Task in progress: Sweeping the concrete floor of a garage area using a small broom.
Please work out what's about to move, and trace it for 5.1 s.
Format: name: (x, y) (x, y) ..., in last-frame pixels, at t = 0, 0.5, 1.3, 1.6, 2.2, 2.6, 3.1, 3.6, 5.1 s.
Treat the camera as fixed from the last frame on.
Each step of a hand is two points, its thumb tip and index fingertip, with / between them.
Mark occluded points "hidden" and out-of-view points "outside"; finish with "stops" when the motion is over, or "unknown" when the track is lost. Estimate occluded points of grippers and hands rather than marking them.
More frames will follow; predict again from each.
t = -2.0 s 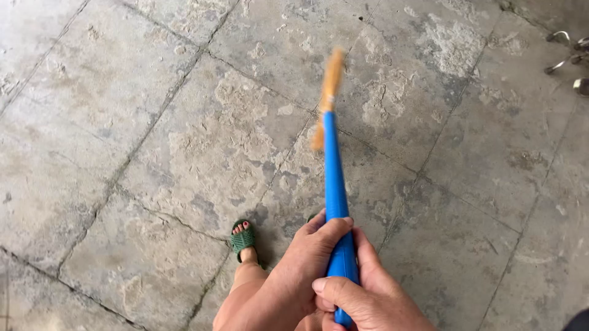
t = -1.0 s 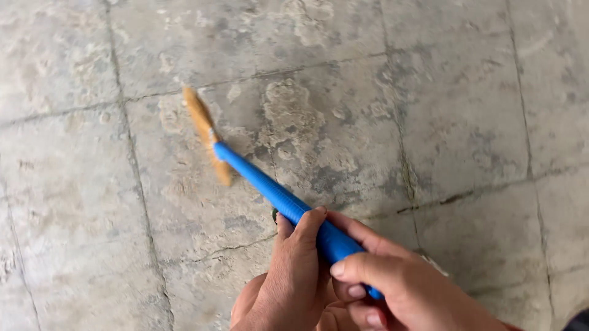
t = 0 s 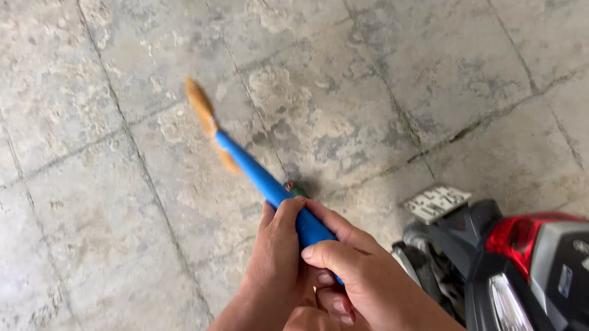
straw broom with blue handle: (253, 169) (318, 219) (35, 278) (89, 264) outside outside outside (17, 63) outside
left hand: (295, 202)/(301, 197) (318, 255)/(328, 274) (95, 308)/(112, 278) (105, 309)/(145, 283) outside/(39, 327) (18, 289)/(71, 255) (46, 172)/(67, 174) (65, 87)/(97, 106) outside
right hand: (316, 258)/(289, 210) outside/(290, 280) outside/(84, 318) outside/(83, 319) outside outside/(11, 294) outside/(13, 173) (26, 117)/(79, 101) outside

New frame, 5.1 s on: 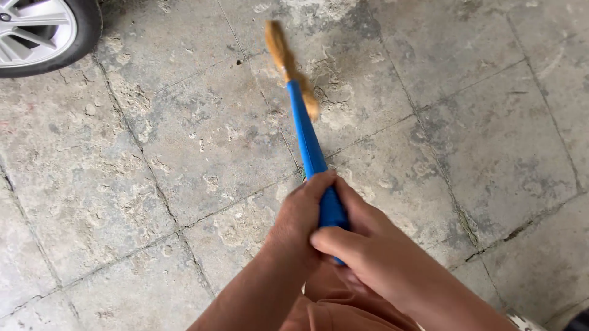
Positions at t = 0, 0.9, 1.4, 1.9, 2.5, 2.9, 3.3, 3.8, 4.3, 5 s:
straw broom with blue handle: (306, 131) outside outside outside outside outside outside outside outside outside
left hand: (326, 173)/(337, 186) outside outside outside outside outside outside outside outside (17, 106)/(26, 94)
right hand: (318, 237)/(302, 193) outside outside outside outside outside outside outside outside outside

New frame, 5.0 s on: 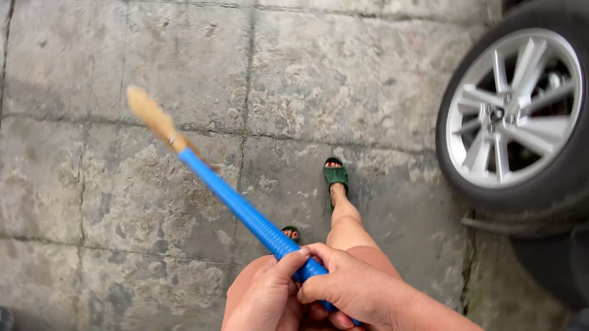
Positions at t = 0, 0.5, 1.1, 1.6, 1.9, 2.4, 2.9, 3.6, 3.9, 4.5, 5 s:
straw broom with blue handle: (227, 195) (313, 96) (172, 103) (152, 45) outside outside outside outside outside outside outside
left hand: (298, 253)/(307, 261) (366, 114)/(365, 121) (258, 102)/(260, 98) (197, 60)/(211, 57) (108, 15)/(123, 7) (21, 79)/(51, 92) outside outside outside outside outside
right hand: (306, 291)/(299, 273) (384, 129)/(364, 128) (274, 112)/(246, 118) (192, 61)/(189, 68) (127, 38)/(142, 22) (1, 59)/(28, 89) outside outside outside outside outside

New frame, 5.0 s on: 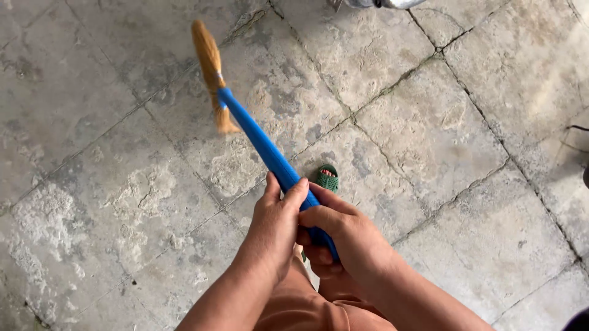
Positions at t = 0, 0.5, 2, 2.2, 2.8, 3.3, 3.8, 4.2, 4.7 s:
straw broom with blue handle: (257, 138) (381, 93) outside outside outside outside outside outside outside
left hand: (302, 184)/(302, 177) (376, 127)/(379, 131) outside outside outside outside outside outside (284, 6)/(281, 13)
right hand: (309, 217)/(294, 185) (360, 153)/(344, 140) outside outside outside outside outside outside outside

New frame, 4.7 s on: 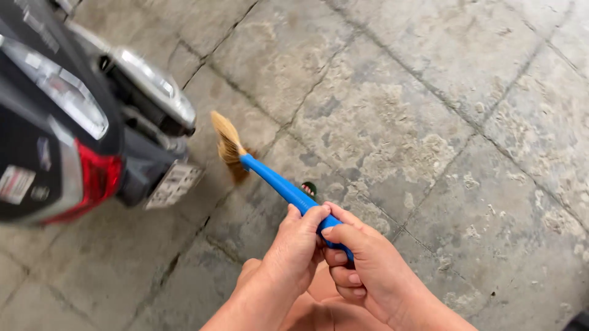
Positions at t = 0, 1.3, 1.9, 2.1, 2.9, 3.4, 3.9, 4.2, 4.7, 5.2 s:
straw broom with blue handle: (276, 183) outside outside outside outside outside outside outside outside outside
left hand: (322, 209)/(322, 210) outside outside outside outside outside outside outside outside outside
right hand: (333, 232)/(315, 205) outside outside outside outside outside outside outside outside outside

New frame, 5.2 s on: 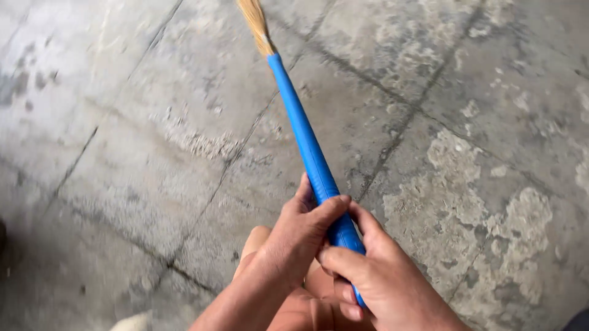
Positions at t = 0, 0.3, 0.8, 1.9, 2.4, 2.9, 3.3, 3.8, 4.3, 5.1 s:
straw broom with blue handle: (300, 124) (393, 156) (210, 76) outside outside outside outside outside outside outside
left hand: (340, 200)/(337, 186) (393, 212)/(388, 206) (217, 114)/(226, 120) (255, 39)/(258, 55) outside outside outside outside outside outside
right hand: (331, 259)/(321, 211) (353, 250)/(358, 208) (180, 126)/(197, 107) (211, 32)/(228, 25) outside outside outside outside outside outside

